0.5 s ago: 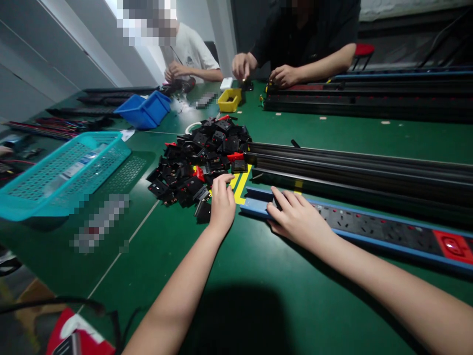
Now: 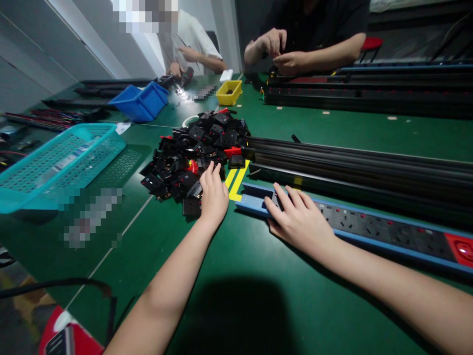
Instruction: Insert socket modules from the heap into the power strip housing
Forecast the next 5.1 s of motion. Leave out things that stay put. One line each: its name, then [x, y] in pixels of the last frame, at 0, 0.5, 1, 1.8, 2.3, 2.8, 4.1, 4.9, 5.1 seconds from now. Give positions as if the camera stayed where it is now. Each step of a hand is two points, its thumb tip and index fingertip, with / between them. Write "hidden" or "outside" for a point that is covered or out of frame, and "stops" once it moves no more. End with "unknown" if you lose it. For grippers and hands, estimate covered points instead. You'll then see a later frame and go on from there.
black socket module: hidden [231, 183] [229, 184] [232, 188] [233, 191] [234, 191] [233, 190] [239, 191] [241, 192]
left hand: [221, 184]/[221, 164] [234, 185]/[231, 175] [228, 179]/[227, 171] [229, 178]/[235, 178] [230, 180]/[236, 181] [231, 179]/[236, 178] [227, 178]/[233, 179] [233, 181]/[240, 176] [238, 183]/[242, 176]
right hand: [272, 216]/[268, 199] [272, 216]/[269, 199] [272, 216]/[268, 200] [272, 217]/[268, 200] [273, 217]/[269, 200] [272, 217]/[268, 199] [273, 216]/[269, 199] [272, 217]/[265, 195] [272, 217]/[268, 189]

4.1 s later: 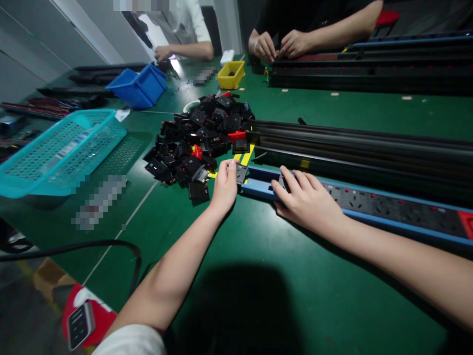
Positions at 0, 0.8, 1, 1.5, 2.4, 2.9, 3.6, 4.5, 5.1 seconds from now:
black socket module: [239, 174] [244, 176] [246, 176] [247, 176] [257, 178] [267, 181] [268, 183] [273, 186] hidden
left hand: [232, 161]/[238, 164] [239, 164]/[245, 161] [244, 166]/[247, 161] [247, 169]/[247, 160] [254, 176]/[248, 171] [272, 193]/[261, 176] [273, 199]/[264, 175] [273, 201]/[269, 186] [227, 158]/[250, 177]
right hand: [279, 199]/[275, 182] [279, 200]/[271, 178] [278, 200]/[275, 171] [279, 199]/[275, 171] [280, 199]/[278, 169] [281, 199]/[278, 169] [280, 199]/[278, 169] [279, 200]/[275, 171] [278, 201]/[267, 179]

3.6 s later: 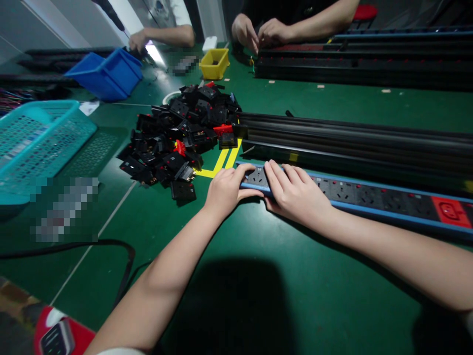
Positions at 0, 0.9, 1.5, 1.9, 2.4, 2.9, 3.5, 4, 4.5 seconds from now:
left hand: [263, 194]/[252, 169] [262, 196]/[257, 181] [211, 153]/[237, 172] [212, 153]/[238, 172] [221, 152]/[238, 172] [210, 154]/[226, 164] [209, 152]/[226, 167] [207, 154]/[223, 160] [224, 164]/[216, 152]
right hand: [269, 194]/[267, 163] [268, 195]/[263, 165] [267, 196]/[255, 173] [268, 196]/[260, 176] [266, 194]/[268, 176] [268, 195]/[271, 181] stops

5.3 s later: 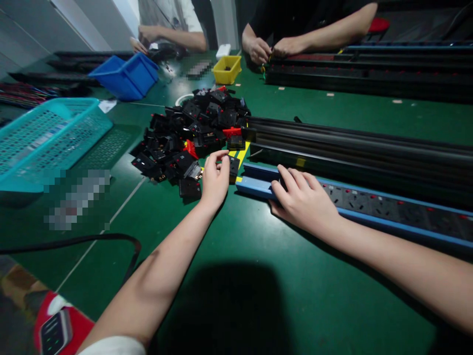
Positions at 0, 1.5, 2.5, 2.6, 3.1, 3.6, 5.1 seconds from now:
black socket module: [231, 169] [235, 171] [241, 174] [242, 174] [249, 176] [249, 175] [269, 179]
left hand: [226, 158]/[228, 153] [225, 158]/[232, 161] [233, 162]/[242, 161] [234, 162]/[243, 161] [249, 171]/[250, 161] [249, 172]/[242, 164] [237, 159]/[243, 169]
right hand: [275, 197]/[277, 185] [275, 197]/[276, 184] [275, 197]/[276, 184] [274, 197]/[273, 179] [274, 197]/[273, 171] [274, 197]/[273, 171] [275, 200]/[259, 180]

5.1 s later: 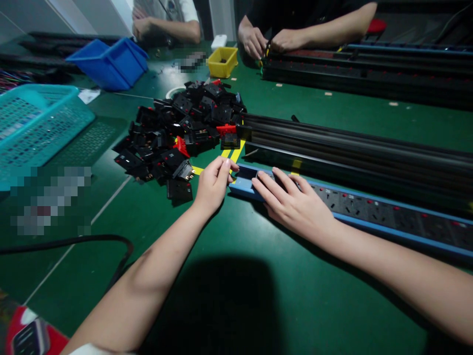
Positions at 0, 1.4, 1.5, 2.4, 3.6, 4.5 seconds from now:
left hand: [230, 160]/[237, 170] [228, 158]/[226, 159] [228, 159]/[226, 159] [230, 164]/[228, 161] [209, 164]/[213, 165] [228, 172]/[232, 172]
right hand: [270, 203]/[254, 182] [274, 199]/[249, 184] [273, 200]/[249, 184] [272, 199]/[264, 191] stops

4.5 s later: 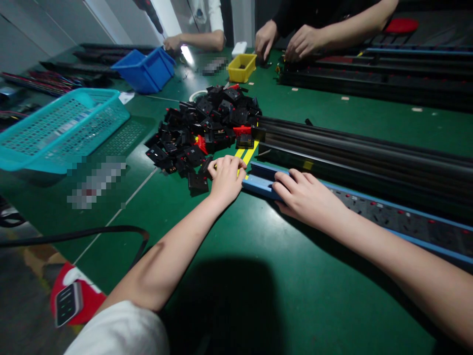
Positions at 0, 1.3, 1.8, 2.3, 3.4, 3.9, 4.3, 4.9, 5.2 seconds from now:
black socket module: hidden [209, 166] [209, 163] hidden [235, 163] [238, 166] [240, 169] stops
left hand: [242, 169]/[245, 170] [239, 168]/[243, 170] [239, 169]/[243, 171] [236, 166]/[236, 158] [241, 162]/[235, 154] [234, 156]/[240, 158] [236, 157]/[243, 160] stops

